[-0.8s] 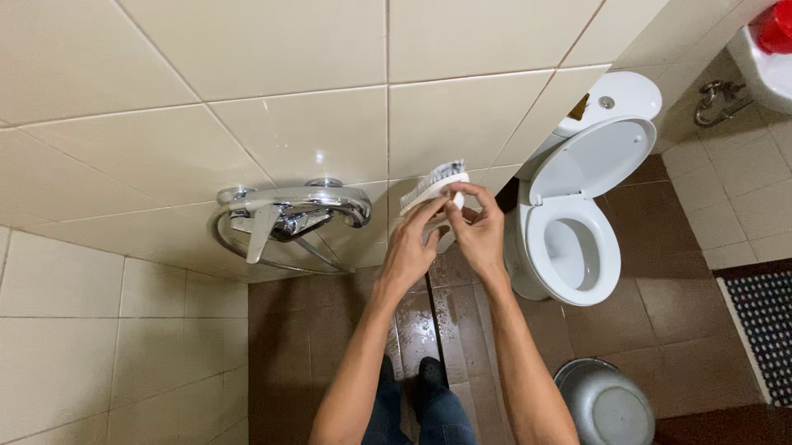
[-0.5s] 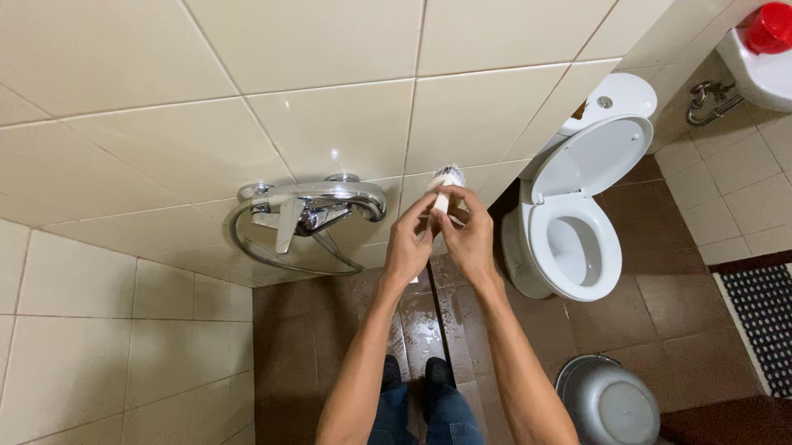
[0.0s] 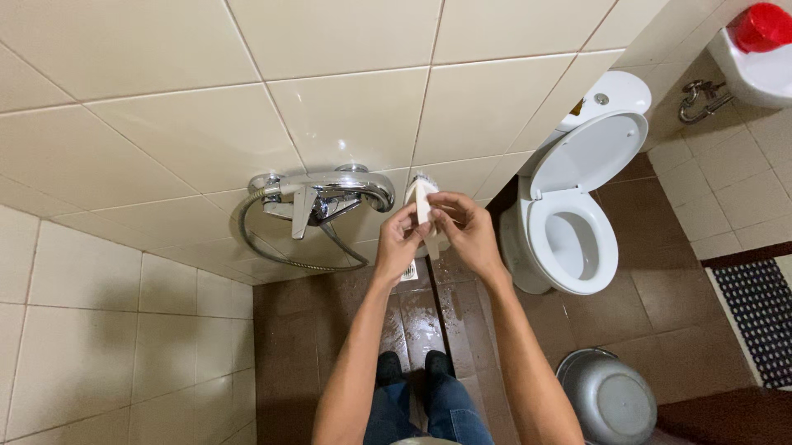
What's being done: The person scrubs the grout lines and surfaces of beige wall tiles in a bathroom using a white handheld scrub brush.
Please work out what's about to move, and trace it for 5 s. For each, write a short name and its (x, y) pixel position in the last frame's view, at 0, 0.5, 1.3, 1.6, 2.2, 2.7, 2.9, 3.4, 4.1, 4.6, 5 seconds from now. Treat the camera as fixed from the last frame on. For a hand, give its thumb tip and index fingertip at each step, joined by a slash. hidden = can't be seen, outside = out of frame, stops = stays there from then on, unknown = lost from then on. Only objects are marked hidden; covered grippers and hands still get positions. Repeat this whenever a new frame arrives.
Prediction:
white handheld scrub brush: (422, 205) (434, 179) (498, 150) (512, 153) (436, 167) (414, 174) (425, 174) (490, 169) (509, 166) (429, 178) (419, 210)
left hand: (430, 224)/(428, 201) (421, 195)/(426, 182) (494, 168)/(498, 164) (510, 172)/(512, 168) (436, 187)/(432, 183) (410, 193)/(410, 191) (424, 194)/(421, 190) (493, 190)/(490, 186) (506, 185)/(505, 185) (430, 195)/(428, 192) (413, 229)/(415, 226)
right hand: (434, 214)/(431, 196) (538, 188)/(500, 178) (608, 162)/(573, 147) (618, 169)/(583, 155) (479, 209)/(499, 169) (448, 224)/(467, 191) (459, 223)/(481, 191) (511, 216)/(533, 188) (535, 205)/(551, 180) (477, 219)/(490, 195) (454, 238)/(470, 209)

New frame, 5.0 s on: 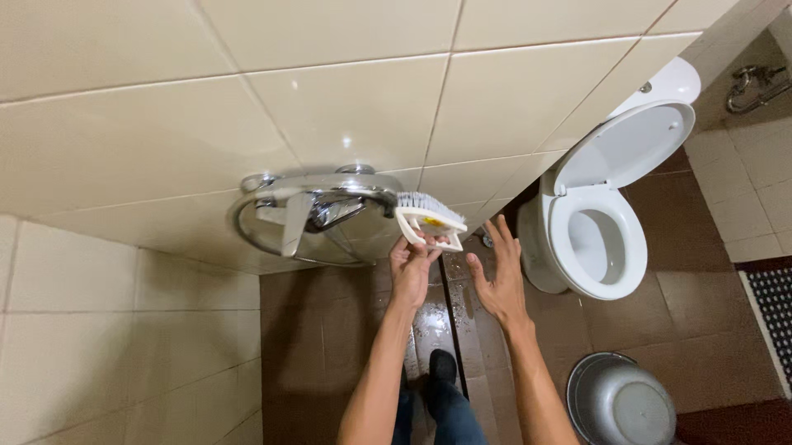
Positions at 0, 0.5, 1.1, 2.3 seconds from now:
white handheld scrub brush: (431, 220) (382, 264) (373, 308) (190, 294)
left hand: (423, 241)/(425, 237) (386, 288)/(392, 275) (371, 339)/(369, 310) (40, 367)/(90, 316)
right hand: (469, 256)/(488, 222) (415, 311)/(417, 280) (374, 346)/(366, 317) (213, 298)/(208, 287)

